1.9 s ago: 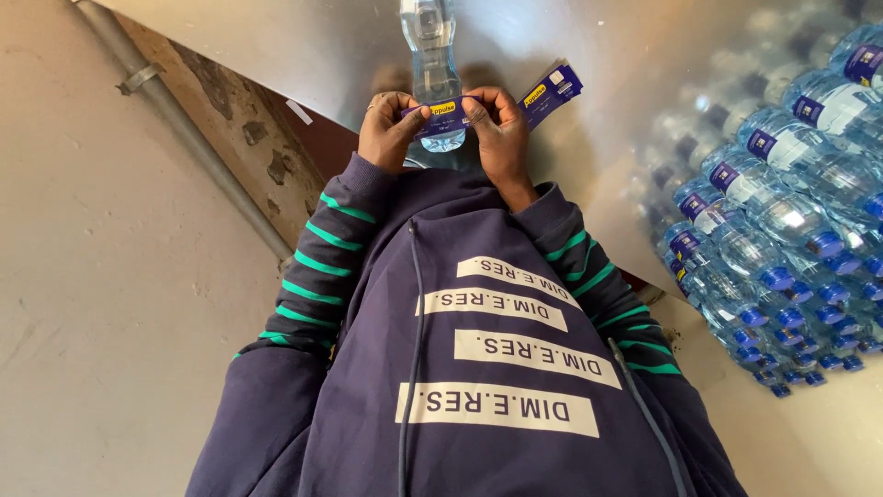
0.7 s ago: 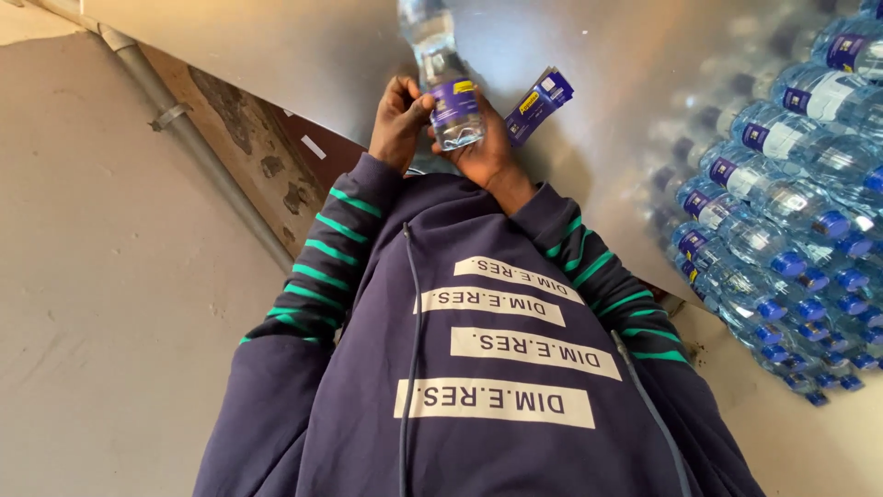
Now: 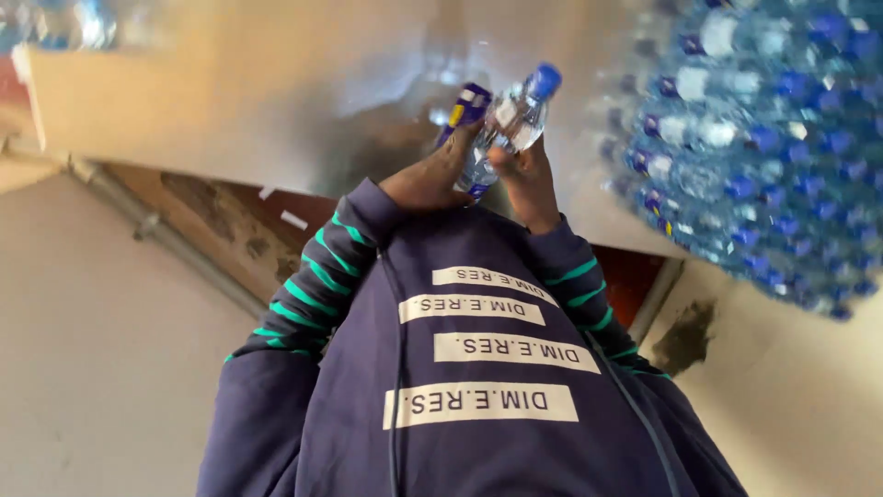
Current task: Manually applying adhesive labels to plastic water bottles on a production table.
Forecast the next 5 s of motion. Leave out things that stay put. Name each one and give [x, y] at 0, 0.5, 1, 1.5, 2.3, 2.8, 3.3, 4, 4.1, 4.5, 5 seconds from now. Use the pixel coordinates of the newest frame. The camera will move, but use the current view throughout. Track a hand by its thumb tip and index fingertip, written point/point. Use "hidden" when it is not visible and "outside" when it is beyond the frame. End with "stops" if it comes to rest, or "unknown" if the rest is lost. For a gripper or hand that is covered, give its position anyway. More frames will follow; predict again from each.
clear water bottle with blue cap: [508, 128] [626, 198] [664, 205] stops
purple and yellow label: [479, 182] [595, 189] [625, 190] stops
purple and yellow label: hidden hidden hidden [452, 112] [457, 114] [491, 91] [451, 132] [322, 77] [357, 70] [413, 91] [382, 145]
left hand: [475, 204]/[484, 119] [464, 191]/[466, 114] [440, 162]/[431, 98] [420, 144]/[399, 94] [459, 93]/[433, 84] [369, 67]/[360, 84] [469, 137]/[471, 123] [365, 120]/[343, 124] [403, 130]/[350, 83] outside [369, 81]/[349, 101]
right hand: [479, 149]/[513, 97] [612, 188]/[624, 210] [608, 193]/[608, 203] [461, 88]/[477, 88] [479, 120]/[478, 117] [507, 103]/[512, 110] [473, 143]/[461, 114] [379, 131]/[372, 97] [391, 84]/[404, 78] [447, 83]/[446, 74] [400, 128]/[400, 126]

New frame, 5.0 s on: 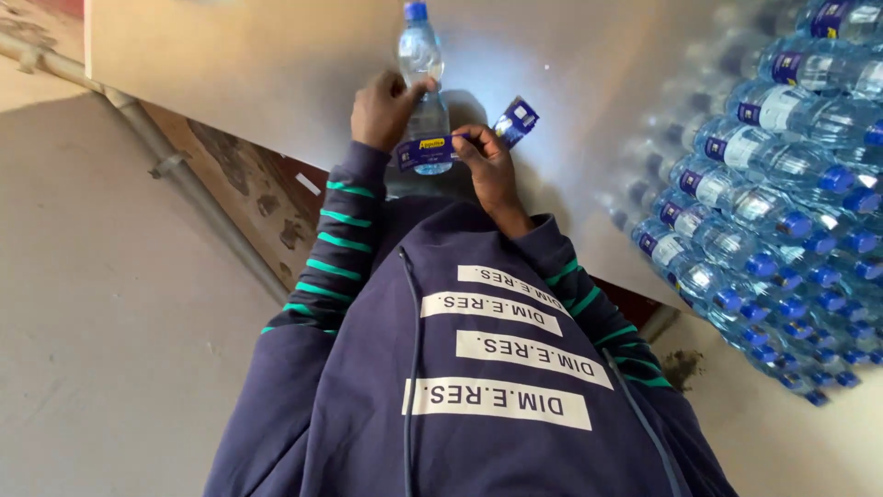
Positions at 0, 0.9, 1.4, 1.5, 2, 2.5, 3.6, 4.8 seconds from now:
clear water bottle with blue cap: [424, 86] [439, 91] [436, 93] [434, 90] [434, 90] [471, 95] [657, 289] [672, 347]
purple and yellow label: [429, 149] [441, 141] [437, 139] [433, 137] [438, 128] [474, 127] [634, 265] [639, 323]
left hand: [431, 82]/[405, 95] [427, 141]/[413, 143] [419, 135]/[413, 134] [414, 133]/[406, 138] [412, 126]/[405, 133] [462, 121]/[471, 115] [550, 181]/[556, 172] [500, 135]/[507, 126]
right hand: [451, 138]/[451, 134] [458, 134]/[458, 135] [455, 133]/[458, 121] [455, 130]/[451, 123] [462, 104]/[445, 98] [502, 107]/[460, 108] [653, 269]/[673, 296] [543, 158]/[537, 164]

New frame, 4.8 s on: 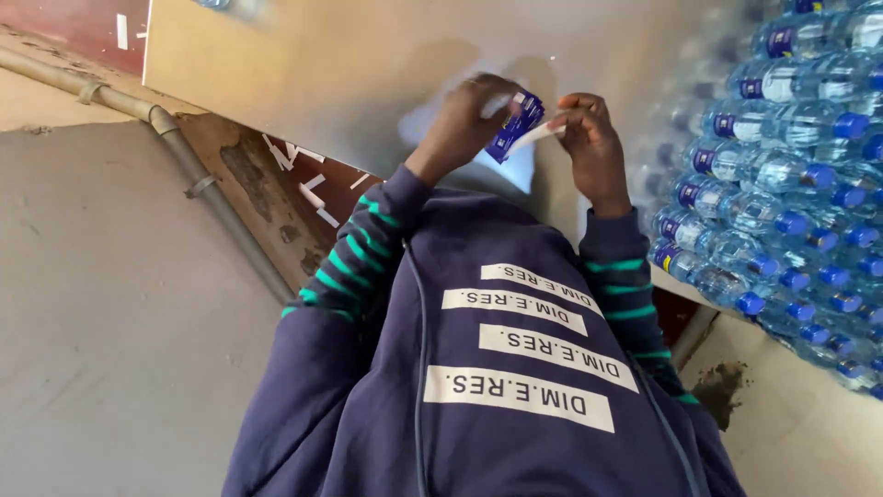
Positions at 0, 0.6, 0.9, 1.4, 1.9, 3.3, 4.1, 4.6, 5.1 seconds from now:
purple and yellow label: [535, 134] [548, 107] [542, 116] [529, 130] [526, 118] [360, 48] [604, 85] [470, 127] [462, 131]
long white backing strip: hidden hidden hidden hidden [464, 108] hidden hidden [362, 126] [362, 126]
left hand: [515, 104]/[521, 95] [554, 136]/[552, 94] [504, 82]/[500, 87] [518, 122]/[507, 119] [461, 116]/[452, 124] [404, 92]/[375, 68] outside [463, 85]/[439, 89] [446, 124]/[435, 133]
right hand: [557, 125]/[552, 129] [548, 117]/[552, 114] [567, 114]/[567, 119] [548, 131]/[546, 135] [542, 121]/[547, 126] [426, 144]/[420, 112] [636, 88]/[645, 78] [485, 116]/[487, 110] [484, 113]/[481, 116]

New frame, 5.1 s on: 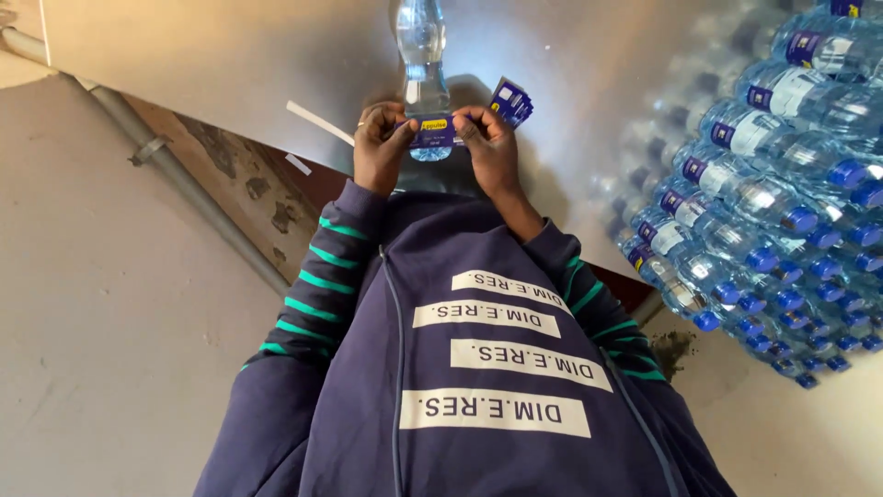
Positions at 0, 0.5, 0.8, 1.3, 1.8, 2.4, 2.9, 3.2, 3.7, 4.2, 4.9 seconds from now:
clear water bottle with blue cap: [424, 72] [420, 69] [419, 69] [416, 71] [415, 81] [433, 75] [505, 127] [591, 211] [629, 325] [704, 334] [690, 337]
purple and yellow label: [433, 131] [429, 132] [430, 132] [420, 130] [421, 121] [444, 97] [498, 154] [542, 213] [589, 274] hidden hidden
left hand: [416, 120]/[404, 127] [409, 121]/[402, 124] [410, 121]/[404, 124] [398, 121]/[394, 124] [393, 113]/[393, 119] [423, 94]/[438, 67] [495, 159]/[504, 105] [509, 218]/[535, 148] [535, 202]/[556, 175] [537, 181]/[547, 156] [464, 142]/[461, 120]
right hand: [458, 118]/[455, 117] [453, 116]/[456, 113] [453, 117]/[456, 112] [450, 107]/[442, 109] [451, 89]/[433, 98] [459, 92]/[430, 96] [524, 131]/[478, 129] [536, 207]/[574, 153] [608, 297]/[615, 331] [652, 294]/[659, 308] [495, 89]/[526, 89]

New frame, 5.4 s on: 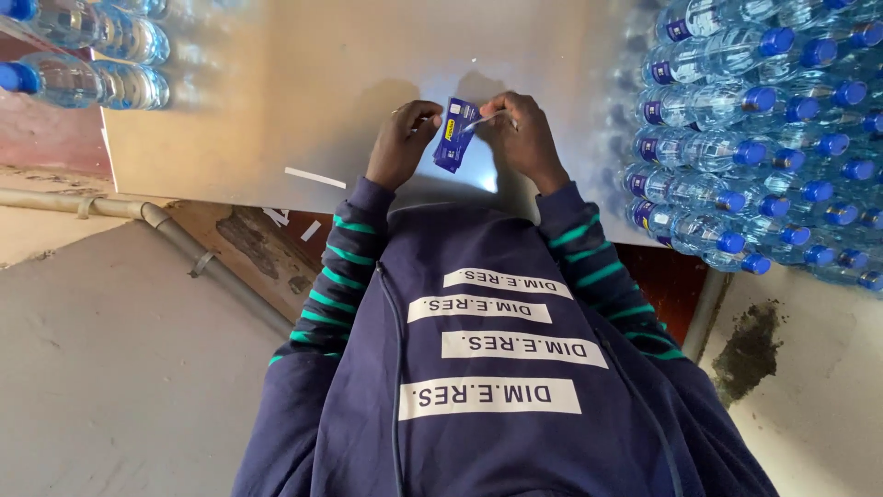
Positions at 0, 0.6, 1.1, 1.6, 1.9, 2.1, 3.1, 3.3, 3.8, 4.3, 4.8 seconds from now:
clear water bottle with blue cap: [90, 83] [90, 83] [90, 83] [90, 83] [90, 83] [90, 83] [90, 83] [90, 83] [310, 110] [343, 92] [351, 97]
purple and yellow label: [479, 123] [464, 112] [486, 91] [453, 117] [450, 135] [422, 128] [429, 94] [413, 112] [405, 149] [393, 159] [391, 160]
long white backing strip: hidden hidden [394, 92] hidden hidden hidden [296, 201] stops
left hand: [438, 116]/[440, 114] [453, 95]/[454, 87] [374, 75]/[370, 87] [451, 115]/[446, 111] [454, 120]/[453, 118] [403, 111]/[405, 112] [309, 207]/[291, 197] [172, 99]/[77, 103] [353, 112]/[331, 124] [385, 156]/[367, 165] [375, 157]/[371, 168]
right hand: [482, 120]/[484, 116] [472, 116]/[473, 115] [503, 94]/[505, 106] [484, 114]/[468, 111] [474, 115]/[458, 113] [483, 100]/[462, 106] [459, 87]/[460, 81] [439, 87]/[436, 81] [420, 136]/[418, 129] [402, 139]/[403, 137] [404, 136]/[405, 137]

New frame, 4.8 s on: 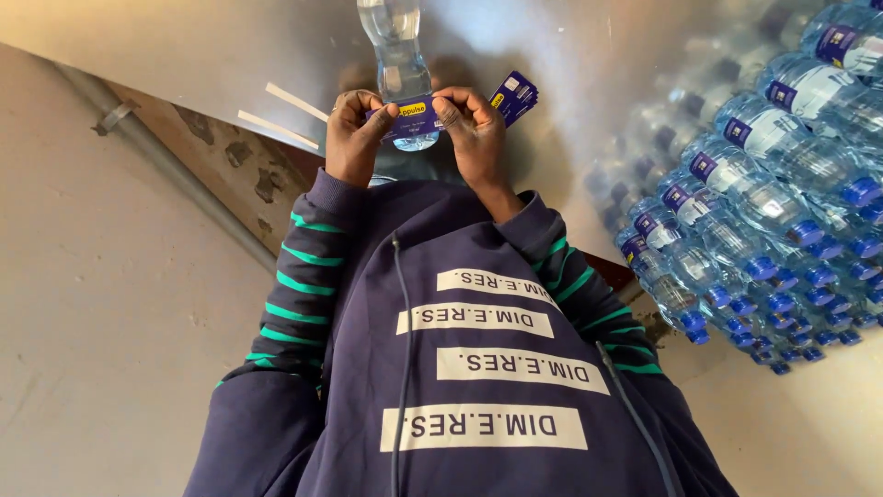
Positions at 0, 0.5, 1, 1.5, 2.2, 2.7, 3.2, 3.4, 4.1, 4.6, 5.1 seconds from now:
clear water bottle with blue cap: [400, 62] [400, 66] [401, 69] [399, 76] [440, 81] [601, 219] [597, 310] [645, 328] [637, 321] [633, 268] [634, 266]
purple and yellow label: [411, 117] [412, 115] [408, 115] [410, 121] [445, 110] [524, 230] [586, 278] [638, 302] [627, 294] [614, 243] [612, 239]
left hand: [391, 104]/[381, 111] [394, 103]/[382, 112] [390, 106]/[377, 107] [385, 109]/[375, 111] [440, 106]/[435, 48] [499, 214]/[543, 142] [520, 215]/[558, 184] [511, 211]/[540, 182] [524, 183]/[538, 150] [514, 172]/[523, 143] [479, 119]/[478, 88]
right hand: [439, 101]/[437, 97] [438, 96]/[435, 95] [433, 97]/[428, 82] [437, 77]/[429, 86] [471, 64]/[439, 70] [525, 218]/[557, 206] [587, 292]/[585, 291] [638, 295]/[649, 319] [634, 294]/[631, 297] [614, 232]/[626, 271] [528, 151]/[519, 162]

